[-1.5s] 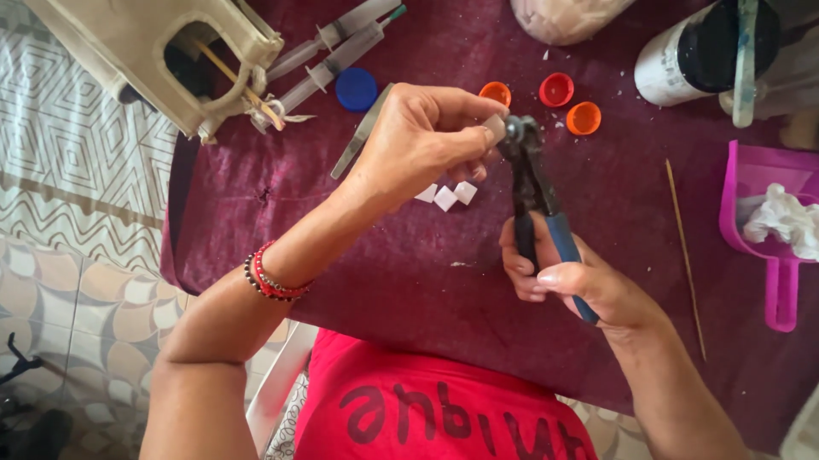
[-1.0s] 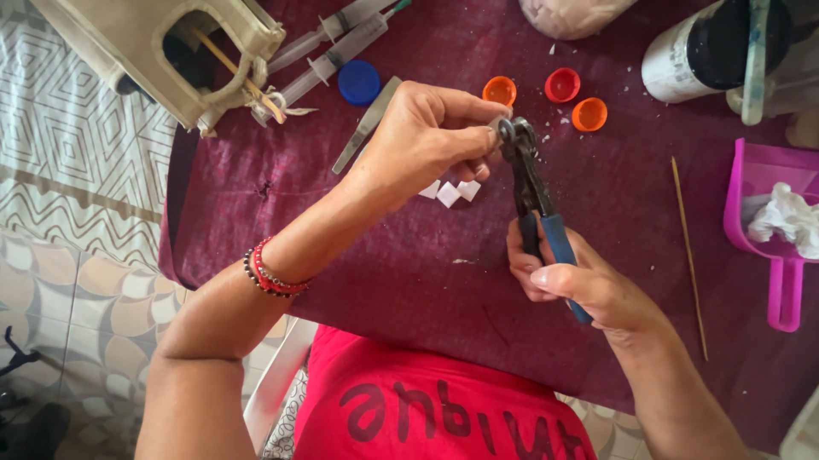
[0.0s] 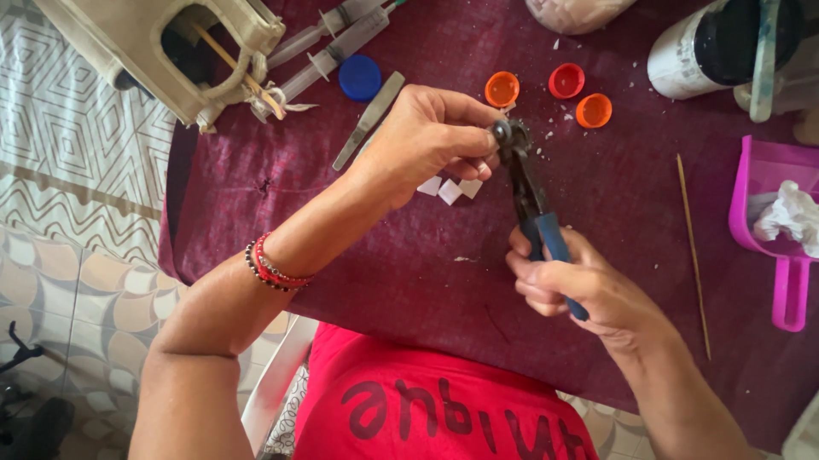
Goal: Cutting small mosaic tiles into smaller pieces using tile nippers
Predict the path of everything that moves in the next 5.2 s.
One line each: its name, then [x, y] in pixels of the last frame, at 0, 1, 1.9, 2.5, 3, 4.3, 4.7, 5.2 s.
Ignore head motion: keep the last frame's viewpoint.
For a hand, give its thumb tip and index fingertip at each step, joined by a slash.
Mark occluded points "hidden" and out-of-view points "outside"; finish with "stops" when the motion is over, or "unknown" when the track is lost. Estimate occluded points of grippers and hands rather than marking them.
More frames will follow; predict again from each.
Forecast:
blue-handled tile nippers: [530, 201] [568, 192] [559, 181] [535, 197] stops
small white mosaic tile: [491, 133] [498, 153] [503, 101] [494, 132] [493, 137] [504, 130] stops
left hand: [497, 146]/[514, 130] [496, 172]/[501, 157] [500, 103]/[513, 88] [495, 135]/[477, 122] [489, 140]/[477, 129] [504, 130]/[484, 124] stops
right hand: [516, 272]/[523, 257] [605, 261]/[547, 248] [572, 260]/[522, 237] [548, 277]/[502, 250] [548, 282]/[519, 260] [554, 275]/[503, 255] [551, 287]/[496, 253] [540, 280]/[509, 254]

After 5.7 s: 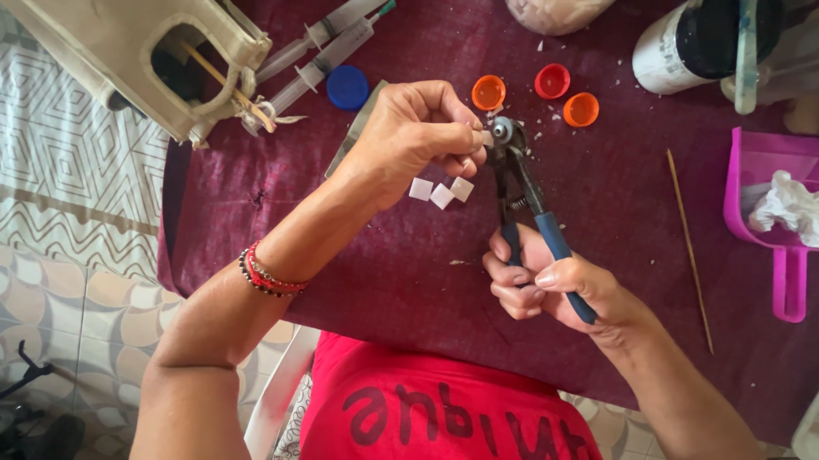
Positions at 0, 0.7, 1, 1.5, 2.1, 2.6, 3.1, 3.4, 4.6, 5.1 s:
left hand: [485, 138]/[462, 133] [488, 137]/[460, 135] [484, 140]/[460, 136] [484, 137]/[461, 133] [491, 137]/[467, 132] [491, 135]/[469, 131] [488, 137]/[472, 134] [487, 131]/[471, 120] [496, 133]/[479, 126] [495, 134]/[481, 128]
right hand: [539, 280]/[507, 260] [533, 289]/[495, 260] [528, 288]/[499, 263] [513, 282]/[505, 263] [530, 289]/[483, 258] [527, 287]/[493, 260] [528, 280]/[502, 260] [536, 273]/[510, 255] stops

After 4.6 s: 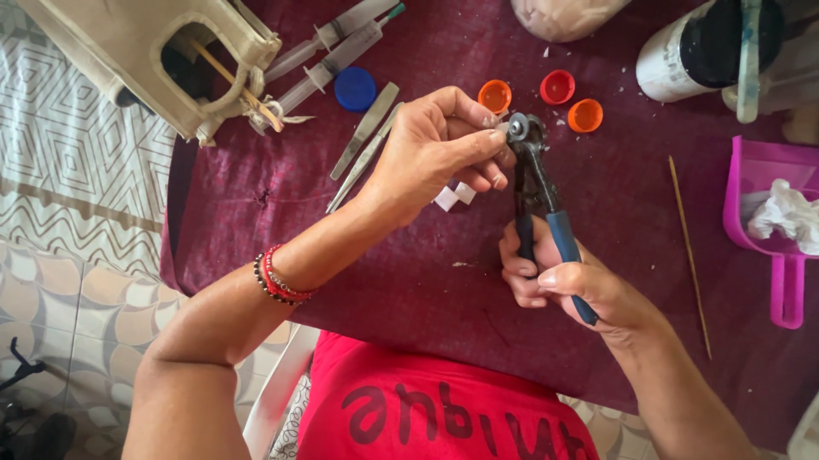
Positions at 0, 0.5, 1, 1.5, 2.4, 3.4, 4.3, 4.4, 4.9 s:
right hand: [541, 279]/[511, 252] [538, 276]/[513, 251] [526, 269]/[518, 255] [545, 280]/[513, 254] [556, 282]/[518, 257] [549, 284]/[515, 258] [538, 279]/[516, 259] stops

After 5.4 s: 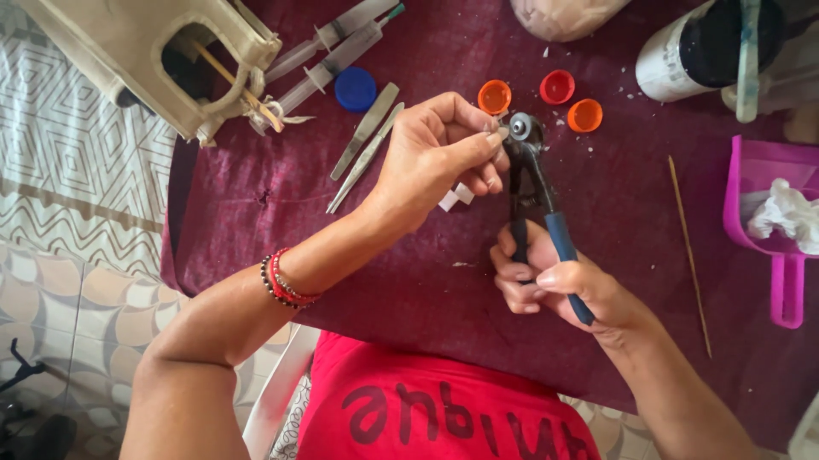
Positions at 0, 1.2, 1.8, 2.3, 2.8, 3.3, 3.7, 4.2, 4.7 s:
blue-handled tile nippers: [535, 198] [536, 200] [534, 200] [549, 191] [564, 184] [550, 190] [537, 199] stops
small white mosaic tile: [503, 132] [502, 132] [501, 131] [506, 121] [493, 111] [498, 115] [493, 124] [489, 128] [491, 132]
left hand: [504, 136]/[489, 135] [502, 132]/[483, 131] [503, 133]/[487, 133] [498, 121]/[499, 118] [497, 117]/[491, 111] [499, 124]/[510, 100] [499, 132]/[490, 119] [495, 133]/[481, 123] [493, 137]/[485, 127]
right hand: [540, 280]/[511, 256] [546, 283]/[504, 254] [537, 279]/[514, 260] [562, 270]/[527, 251] [573, 264]/[536, 241] [553, 270]/[520, 244] [547, 277]/[514, 253] [540, 282]/[505, 249] [527, 276]/[519, 258]

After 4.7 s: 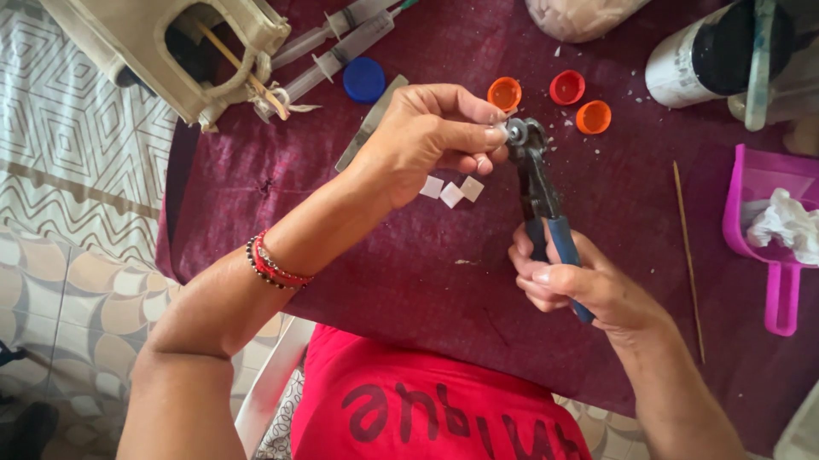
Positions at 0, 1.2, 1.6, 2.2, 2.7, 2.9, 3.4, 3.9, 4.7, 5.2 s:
right hand: [532, 276]/[524, 258] [544, 275]/[517, 254] [543, 279]/[524, 261] [543, 276]/[505, 248] [535, 274]/[516, 258] [529, 272]/[515, 256] [554, 268]/[514, 253] [547, 277]/[510, 257] [528, 276]/[513, 258] [515, 272]/[515, 259]

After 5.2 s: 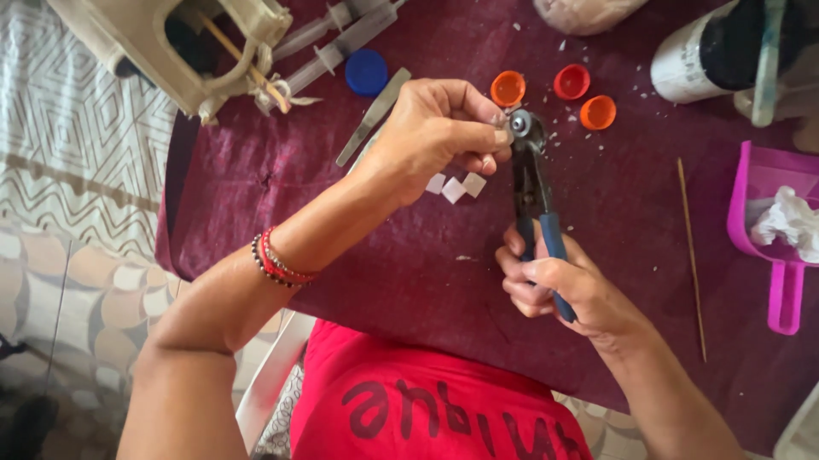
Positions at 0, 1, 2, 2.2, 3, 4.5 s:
blue-handled tile nippers: [534, 199] [537, 201] [580, 180] [586, 171] [567, 180] [549, 197]
small white mosaic tile: [505, 129] [509, 133] [519, 117] [520, 109] [509, 104] [514, 122]
left hand: [508, 139]/[497, 128] [513, 146]/[499, 135] [515, 124]/[528, 99] [505, 104]/[525, 91] [503, 103]/[519, 93] [517, 121]/[501, 116]
right hand: [517, 269]/[517, 256] [534, 278]/[515, 256] [580, 257]/[550, 236] [588, 248]/[557, 229] [571, 258]/[543, 236] [546, 275]/[520, 250]

